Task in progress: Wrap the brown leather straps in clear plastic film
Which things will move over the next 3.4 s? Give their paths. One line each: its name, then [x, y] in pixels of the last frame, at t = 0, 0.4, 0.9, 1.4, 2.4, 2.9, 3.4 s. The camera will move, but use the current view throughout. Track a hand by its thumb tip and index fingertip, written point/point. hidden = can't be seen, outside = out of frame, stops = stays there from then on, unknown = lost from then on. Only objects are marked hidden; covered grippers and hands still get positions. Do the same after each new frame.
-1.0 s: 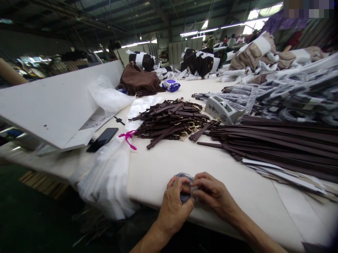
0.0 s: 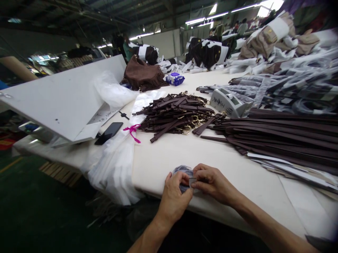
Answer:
left hand: [190, 190]/[191, 184] [189, 190]/[191, 189] [188, 193]/[192, 190] [187, 197]/[195, 199] unknown
right hand: [194, 185]/[199, 190] [198, 186]/[196, 190] [198, 186]/[189, 187] [204, 201]/[192, 199] [242, 100]/[240, 100] [244, 95]/[245, 97] [239, 106]/[241, 112]

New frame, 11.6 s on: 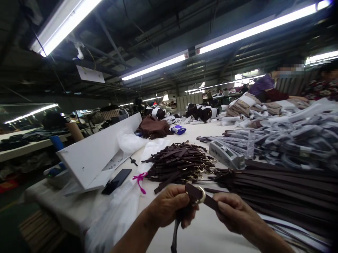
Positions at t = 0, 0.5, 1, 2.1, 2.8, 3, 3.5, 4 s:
short brown leather strap with gold buckle: [178, 218] [198, 242] [216, 246] [187, 230] [205, 188] [203, 190] [204, 194] [204, 201]
long brown leather strap: [222, 209] [244, 205] [267, 212] [272, 245] outside outside outside outside
left hand: [184, 195]/[191, 205] [227, 215]/[226, 227] [235, 221]/[245, 226] [233, 225]/[228, 228] [229, 231]/[231, 241] [227, 231]/[229, 240] [228, 240]/outside [229, 251]/outside
right hand: [218, 205]/[216, 214] [225, 196]/[212, 188] [254, 197]/[237, 202] [233, 238]/[220, 217] [227, 203]/[227, 207] [231, 214]/[239, 234] [225, 233]/outside [216, 216]/[214, 216]

